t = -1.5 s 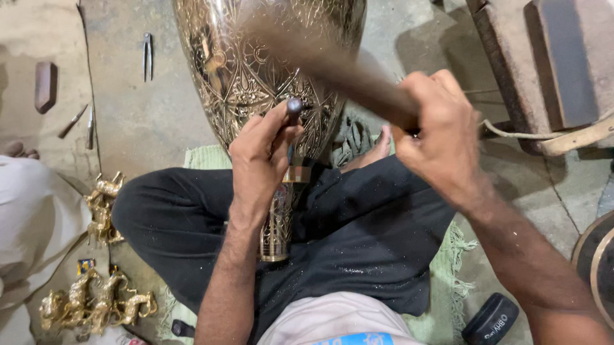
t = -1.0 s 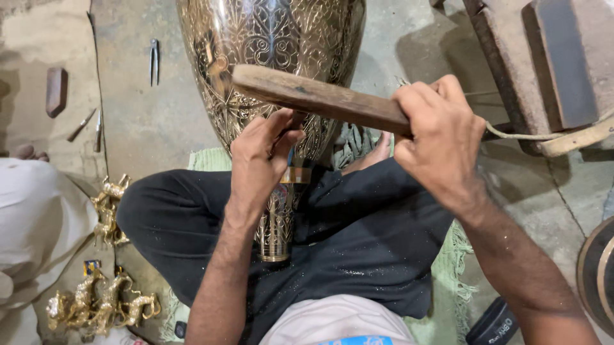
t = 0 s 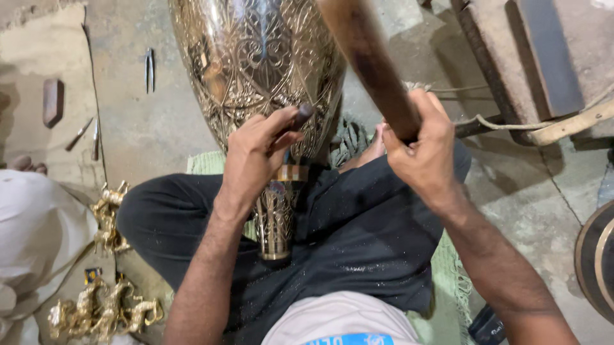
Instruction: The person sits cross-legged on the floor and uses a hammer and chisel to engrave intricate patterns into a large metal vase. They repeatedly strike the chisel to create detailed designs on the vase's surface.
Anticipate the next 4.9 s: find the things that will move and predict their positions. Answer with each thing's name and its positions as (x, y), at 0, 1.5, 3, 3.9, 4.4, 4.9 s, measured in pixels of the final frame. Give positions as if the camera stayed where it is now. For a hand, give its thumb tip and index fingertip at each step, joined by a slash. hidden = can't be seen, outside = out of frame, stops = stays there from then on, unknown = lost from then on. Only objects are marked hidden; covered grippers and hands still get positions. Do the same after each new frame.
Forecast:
large engraved brass vase: (263, 67) (263, 67) (263, 67) (263, 67) (260, 27) outside
small dark metal chisel: (301, 116) (312, 126) (317, 140) (162, 87) (197, 38) (194, 25)
wooden stick mallet: (374, 67) (378, 107) (364, 141) (348, 237) hidden hidden
left hand: (298, 135)/(296, 110) (305, 143)/(307, 122) (306, 152)/(311, 136) (183, 90)/(171, 81) (182, 24)/(212, 26) (178, 21)/(204, 8)
right hand: (386, 124)/(399, 106) (392, 141)/(405, 125) (396, 169)/(400, 161) (424, 209)/(426, 221) outside outside

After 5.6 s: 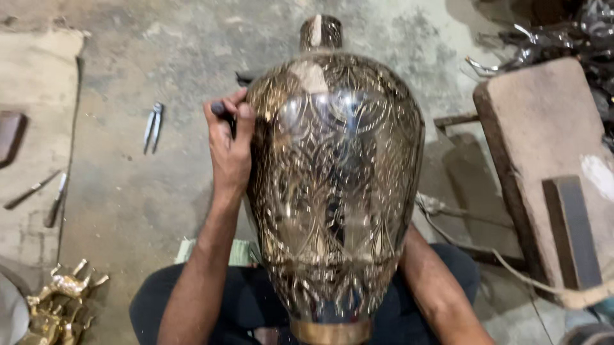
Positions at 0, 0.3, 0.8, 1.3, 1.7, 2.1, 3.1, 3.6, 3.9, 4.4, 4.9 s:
large engraved brass vase: (333, 187) (328, 186) (326, 191) (325, 194) (298, 202) stops
small dark metal chisel: (224, 112) (202, 125) (225, 152) (225, 147) (167, 165) (237, 196) (329, 227) (334, 229) (335, 227) (334, 236) (328, 243)
wooden stick mallet: hidden hidden hidden hidden outside outside (537, 290) (480, 242) (423, 255) (434, 273) (380, 275)
left hand: (242, 108)/(236, 106) (214, 126)/(228, 114) (218, 148)/(250, 146) (210, 145)/(231, 151) (176, 161)/(170, 149) (244, 210)/(237, 176) (323, 240)/(328, 212) (329, 248)/(334, 212) (326, 244)/(334, 213) (329, 255)/(335, 220) (324, 255)/(332, 224)
right hand: (392, 145)/(369, 145) (390, 144)/(370, 145) (422, 144)/(403, 136) (378, 164)/(370, 153) (420, 276)/(417, 271) outside outside/(568, 317) (511, 286)/(519, 270) (503, 285)/(503, 259) (464, 272)/(471, 246) (476, 283)/(480, 264)

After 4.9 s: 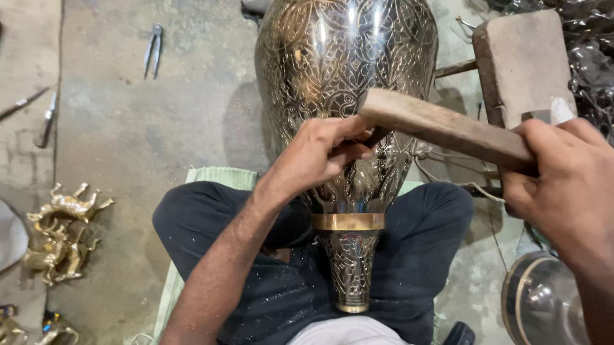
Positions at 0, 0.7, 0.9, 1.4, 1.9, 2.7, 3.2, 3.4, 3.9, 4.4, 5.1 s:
small dark metal chisel: (375, 137) (374, 137) (372, 137) (365, 141) (366, 139) (365, 148) (365, 142) (366, 142) (367, 141) (361, 138) (360, 139)
wooden stick mallet: (456, 132) (503, 119) (509, 108) (421, 127) (433, 114) (425, 134) (479, 102) (493, 97) (419, 130) (418, 122) (448, 92)
left hand: (368, 151)/(383, 116) (365, 153)/(378, 120) (364, 155)/(376, 120) (359, 157)/(367, 124) (360, 157)/(367, 128) (357, 159)/(365, 136) (347, 155)/(365, 129) (352, 158)/(367, 131) (359, 158)/(365, 126) (359, 156)/(361, 128) (356, 158)/(360, 126)
right hand: (506, 160)/(513, 142) (492, 147)/(511, 125) (493, 139)/(516, 125) (495, 154)/(495, 134) (476, 145)/(481, 117) (480, 157)/(482, 133) (479, 151)/(495, 132) (474, 143)/(493, 129) (494, 153)/(495, 135) (482, 143)/(484, 116) (479, 144)/(494, 125)

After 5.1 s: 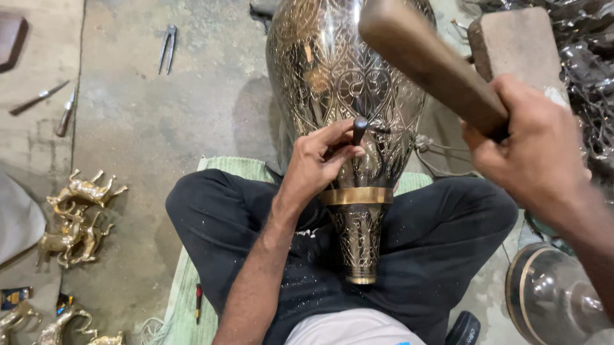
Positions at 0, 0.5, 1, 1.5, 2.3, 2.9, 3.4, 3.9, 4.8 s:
small dark metal chisel: (359, 131) (358, 139) (357, 140) (352, 133) (345, 138) (345, 146) (342, 146) (340, 150) (338, 156)
wooden stick mallet: (441, 72) (407, 120) (406, 117) (417, 87) (397, 93) (392, 107) (390, 114) (384, 137) (382, 124)
left hand: (355, 150)/(359, 118) (356, 152)/(355, 123) (357, 151)/(357, 131) (354, 152)/(355, 129) (354, 152)/(353, 134) (354, 156)/(350, 137) (350, 156)/(347, 142) (352, 158)/(349, 144) (348, 163)/(348, 152)
right hand: (473, 129)/(486, 110) (488, 134)/(484, 118) (475, 129)/(472, 103) (483, 132)/(492, 101) (471, 122)/(471, 88) (474, 123)/(476, 94) (486, 134)/(482, 108) (480, 125)/(467, 105) (457, 121)/(460, 104)

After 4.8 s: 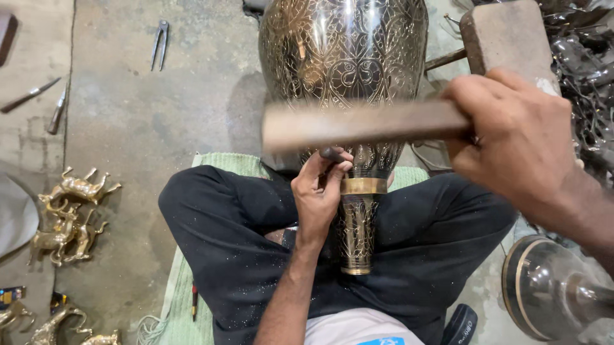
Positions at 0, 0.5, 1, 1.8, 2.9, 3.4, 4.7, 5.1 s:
small dark metal chisel: (333, 155) (306, 134) (341, 95) (334, 99) (334, 102) (337, 106) (341, 107) (341, 111)
wooden stick mallet: (374, 123) (400, 112) (476, 84) outside (391, 30) (396, 62) (393, 53) (378, 73)
left hand: (342, 162)/(342, 151) (322, 141)/(313, 129) (352, 112)/(335, 80) (346, 112)/(327, 83) (350, 114)/(331, 88) (350, 116)/(337, 95) (356, 116)/(346, 108) (355, 119)/(346, 107)
right hand: (449, 119)/(451, 101) (477, 130)/(476, 106) (509, 124)/(520, 106) (482, 41)/(479, 5) (475, 52)/(477, 31) (479, 57)/(474, 33) (476, 74)/(480, 44) (470, 71)/(471, 50)

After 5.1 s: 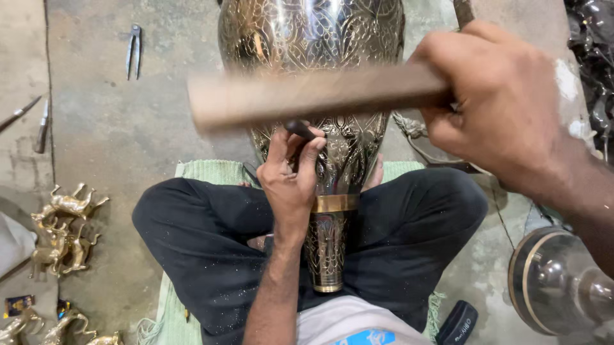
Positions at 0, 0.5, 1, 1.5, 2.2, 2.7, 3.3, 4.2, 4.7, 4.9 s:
small dark metal chisel: (301, 130) (302, 127) (310, 136) (309, 127) (316, 135) (315, 137) (311, 148) (323, 134) (331, 130) (334, 128)
wooden stick mallet: (331, 95) (340, 97) (335, 106) (349, 80) (364, 110) (344, 111) (350, 124) (372, 104) (390, 108) (394, 103)
left hand: (318, 138)/(307, 126) (316, 138)/(310, 127) (320, 141)/(314, 129) (322, 141)/(317, 127) (327, 142)/(319, 129) (330, 142)/(318, 127) (324, 145)/(319, 131) (337, 145)/(328, 133) (337, 145)/(336, 129) (340, 147)/(338, 127)
right hand: (435, 90)/(433, 68) (443, 95)/(439, 77) (431, 87)/(430, 81) (440, 96)/(441, 80) (462, 108)/(452, 95) (431, 100)/(436, 89) (452, 109)/(443, 100) (459, 119)/(459, 111) (469, 136)/(476, 116) (470, 131)/(479, 115)

